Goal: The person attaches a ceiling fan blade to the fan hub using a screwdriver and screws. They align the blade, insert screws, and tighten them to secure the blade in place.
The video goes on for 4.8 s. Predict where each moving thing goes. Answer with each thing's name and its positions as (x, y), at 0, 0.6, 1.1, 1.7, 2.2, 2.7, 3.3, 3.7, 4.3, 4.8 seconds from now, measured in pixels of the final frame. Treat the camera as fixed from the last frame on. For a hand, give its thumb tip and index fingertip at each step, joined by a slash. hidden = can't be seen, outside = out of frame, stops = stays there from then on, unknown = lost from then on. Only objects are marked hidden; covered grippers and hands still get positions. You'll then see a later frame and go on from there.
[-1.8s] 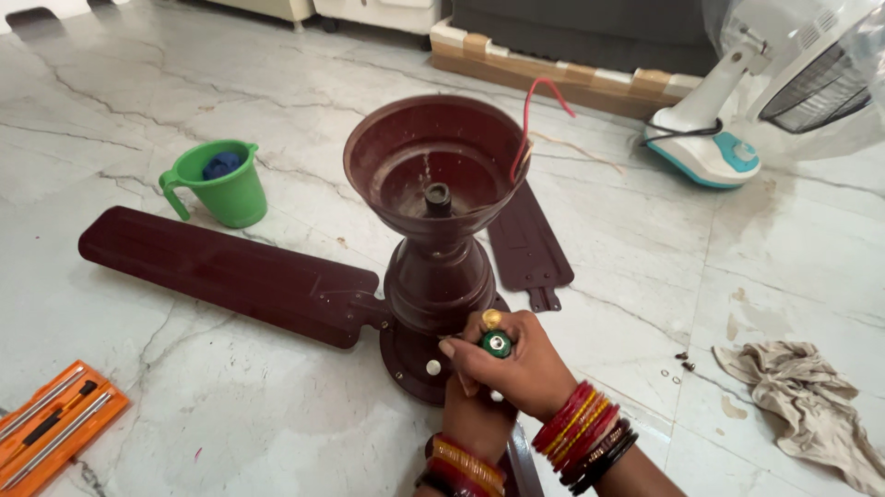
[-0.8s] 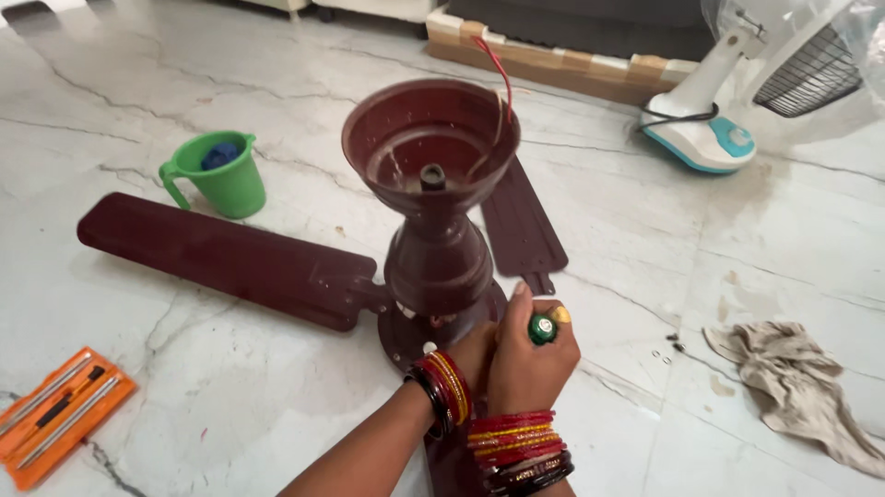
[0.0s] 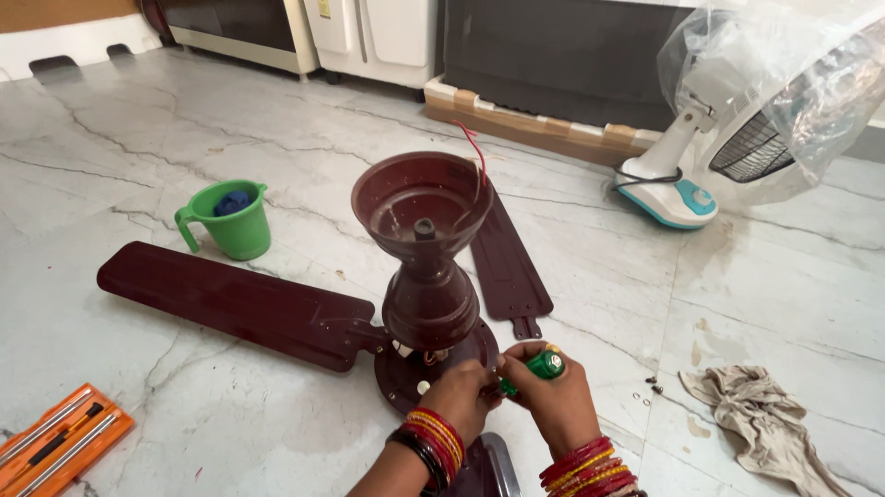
green-handled screwdriver: (531, 373) (528, 377) (526, 374) (539, 365) (532, 352) (485, 322) (490, 340) (494, 343) (489, 332) (470, 312)
maroon ceiling fan with two blades attached: (430, 306) (428, 302) (423, 301) (422, 301) (417, 293) (420, 288) (412, 308) (413, 311) (402, 312) (390, 319)
green plastic mug: (231, 221) (231, 221) (231, 221) (235, 217) (259, 220) (263, 207) (283, 195) (288, 192) (315, 182) (321, 168)
left hand: (495, 396)/(496, 391) (484, 428)/(476, 388) (496, 444)/(456, 383) (487, 453)/(461, 389) (472, 452)/(448, 376) (467, 452)/(458, 391) (442, 467)/(433, 427) (429, 458)/(424, 431) outside/(420, 434) outside/(424, 437)
right hand: (503, 361)/(504, 361) (502, 366)/(496, 377) (499, 362)/(494, 374) (515, 359)/(506, 363) (511, 345)/(507, 351) (470, 324)/(480, 329) (470, 342)/(479, 355) (473, 346)/(490, 358) (468, 338)/(486, 351) (453, 317)/(464, 323)

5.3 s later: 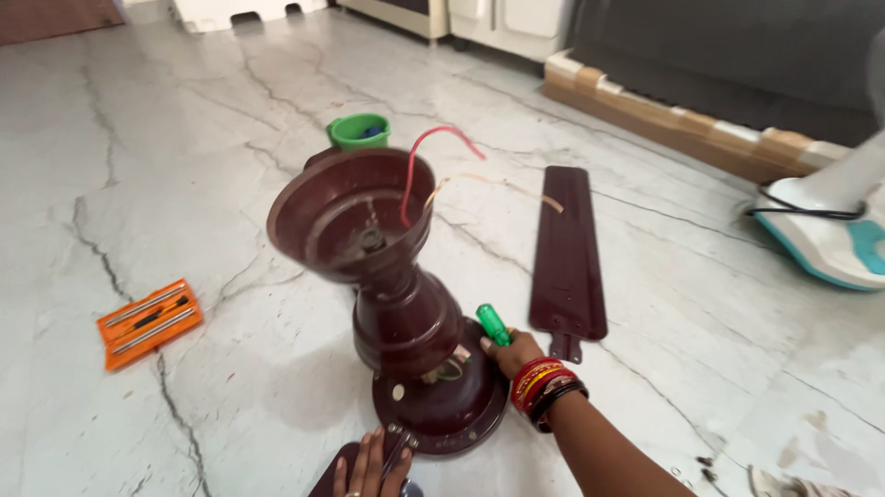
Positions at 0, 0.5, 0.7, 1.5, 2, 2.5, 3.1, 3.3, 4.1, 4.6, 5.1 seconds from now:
green-handled screwdriver: (499, 337) (508, 356) (506, 358) (509, 401) (506, 411) (492, 421) (478, 437) (480, 435) (528, 428) (488, 411) (492, 394)
maroon ceiling fan with two blades attached: (408, 324) (417, 328) (415, 325) (429, 334) (432, 330) (439, 335) (425, 337) (420, 340) (412, 320) (415, 326) (427, 307)
green plastic mug: (359, 134) (403, 115) stops
left hand: (406, 468)/(405, 446) (393, 462)/(389, 452) (388, 457)/(381, 452) (369, 435)/(362, 429) (351, 438)/(363, 405) (328, 414)/(356, 392) (329, 384)/(367, 365) (333, 386)/(371, 361) (388, 433)/(400, 367) (384, 425)/(395, 368) (391, 399)/(401, 338)
right hand: (481, 341)/(494, 337) (486, 360)/(499, 354) (486, 365)/(500, 357) (489, 414)/(506, 423) (486, 427)/(507, 430) (476, 446)/(498, 447) (461, 459)/(499, 417) (465, 459)/(494, 419) (505, 438)/(516, 448) (471, 421)/(492, 446) (475, 407)/(506, 414)

